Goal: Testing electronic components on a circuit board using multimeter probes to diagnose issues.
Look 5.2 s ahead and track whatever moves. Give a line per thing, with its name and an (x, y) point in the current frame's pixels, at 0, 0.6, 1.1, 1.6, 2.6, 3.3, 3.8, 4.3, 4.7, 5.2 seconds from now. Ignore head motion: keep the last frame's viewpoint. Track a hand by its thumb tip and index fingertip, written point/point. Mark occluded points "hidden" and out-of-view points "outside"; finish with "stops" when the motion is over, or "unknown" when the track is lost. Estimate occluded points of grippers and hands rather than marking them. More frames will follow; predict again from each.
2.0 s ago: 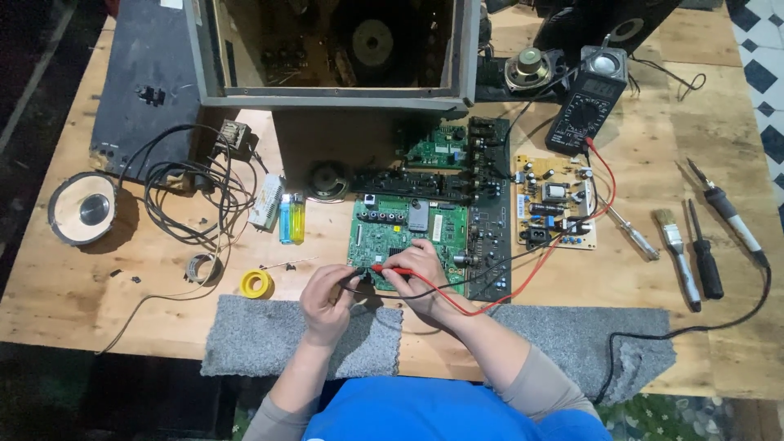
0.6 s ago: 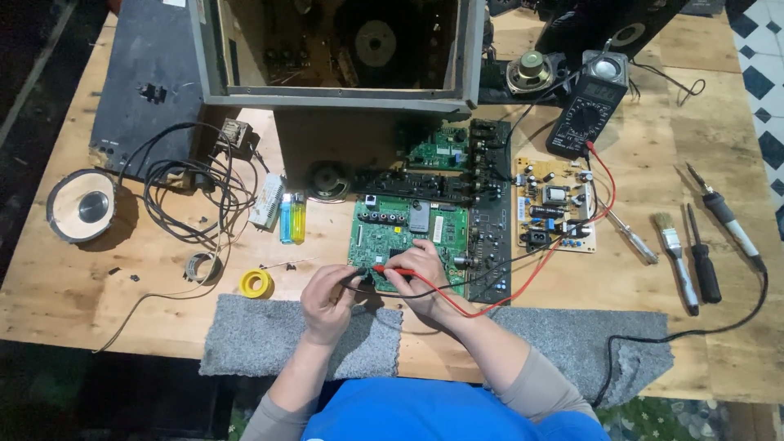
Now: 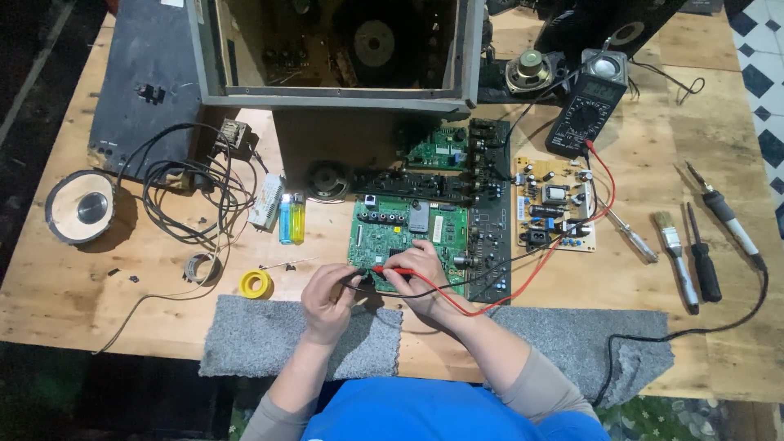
red multimeter probe: (388, 269) (386, 272) (384, 273) (381, 274) (376, 278) stops
right hand: (384, 269)/(385, 269) (381, 273)/(381, 272) (381, 275)/(381, 272) (378, 278)/(377, 275) (373, 281)/(373, 277) stops

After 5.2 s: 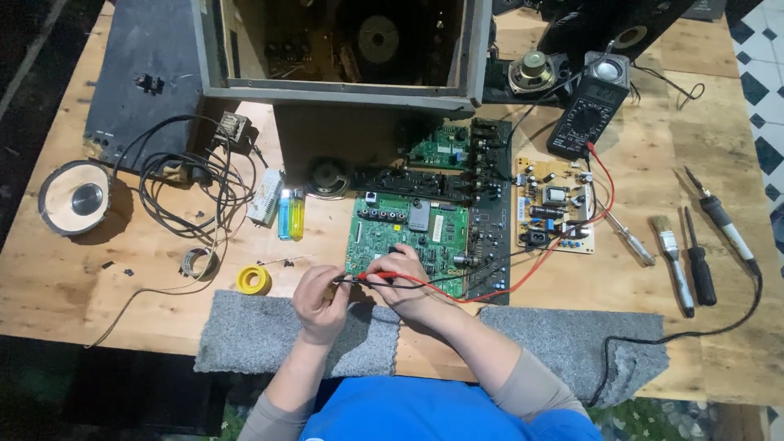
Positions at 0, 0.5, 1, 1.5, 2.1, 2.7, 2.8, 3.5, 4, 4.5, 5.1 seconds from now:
red multimeter probe: (374, 276) (384, 273) (402, 269) (390, 263) (391, 259) (388, 262) (387, 263) (401, 257) stops
black multimeter probe: (339, 278) (341, 279) (351, 283) (343, 277) (351, 261) (350, 270) (351, 269) (358, 275) stops
left hand: (348, 275)/(345, 270) (349, 277)/(345, 273) (358, 282)/(355, 276) (352, 277)/(350, 269) (361, 263)/(356, 255) (358, 269)/(354, 262) (357, 269)/(353, 261) (367, 276)/(363, 269) stops
right hand: (367, 277)/(367, 275) (373, 278)/(376, 276) (381, 277)/(388, 273) (380, 269)/(380, 263) (371, 262)/(376, 266) (371, 263)/(377, 266) (371, 265)/(376, 266) (381, 257)/(388, 263) (378, 260)/(385, 262) (377, 261)/(383, 263) (380, 261)/(388, 267)

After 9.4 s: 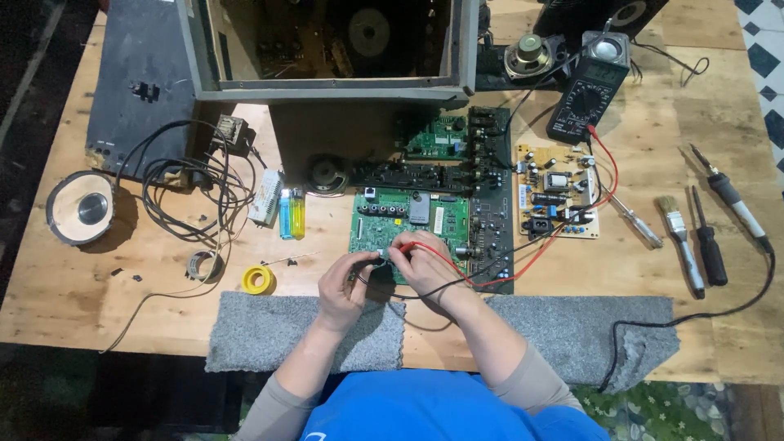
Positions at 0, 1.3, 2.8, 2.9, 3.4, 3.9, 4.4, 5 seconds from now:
red multimeter probe: (405, 247) (425, 261) stops
black multimeter probe: (364, 265) (365, 271) (372, 272) (371, 271) (369, 278) stops
left hand: (369, 263)/(371, 254) (376, 269)/(372, 264) (384, 272)/(381, 266) (383, 272)/(379, 267) (382, 274)/(378, 269) (382, 279)/(379, 275) stops
right hand: (390, 250)/(395, 252) (407, 259)/(408, 263) (405, 260)/(406, 261) (405, 259)/(407, 261) (405, 261)/(407, 264) stops

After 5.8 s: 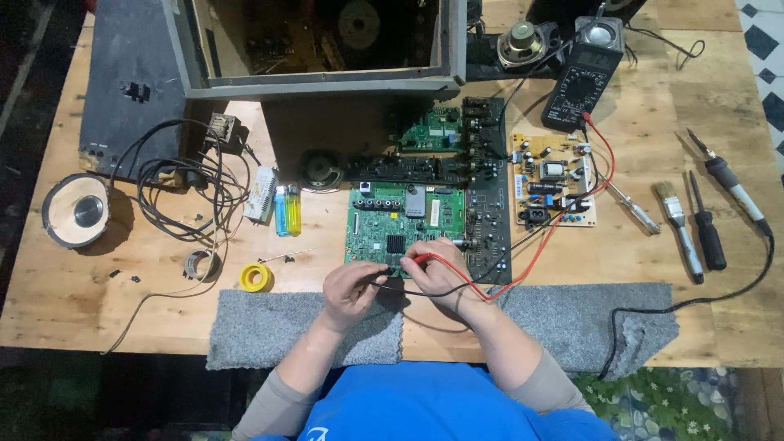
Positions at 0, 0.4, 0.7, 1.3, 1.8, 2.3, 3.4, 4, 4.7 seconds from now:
left hand: (387, 274)/(382, 269) (388, 276)/(382, 269) (388, 275)/(383, 269) (387, 276)/(382, 272) (389, 279)/(384, 273) (389, 278)/(384, 272) (395, 281)/(388, 275) (397, 280)/(391, 275) (401, 284)/(393, 278)

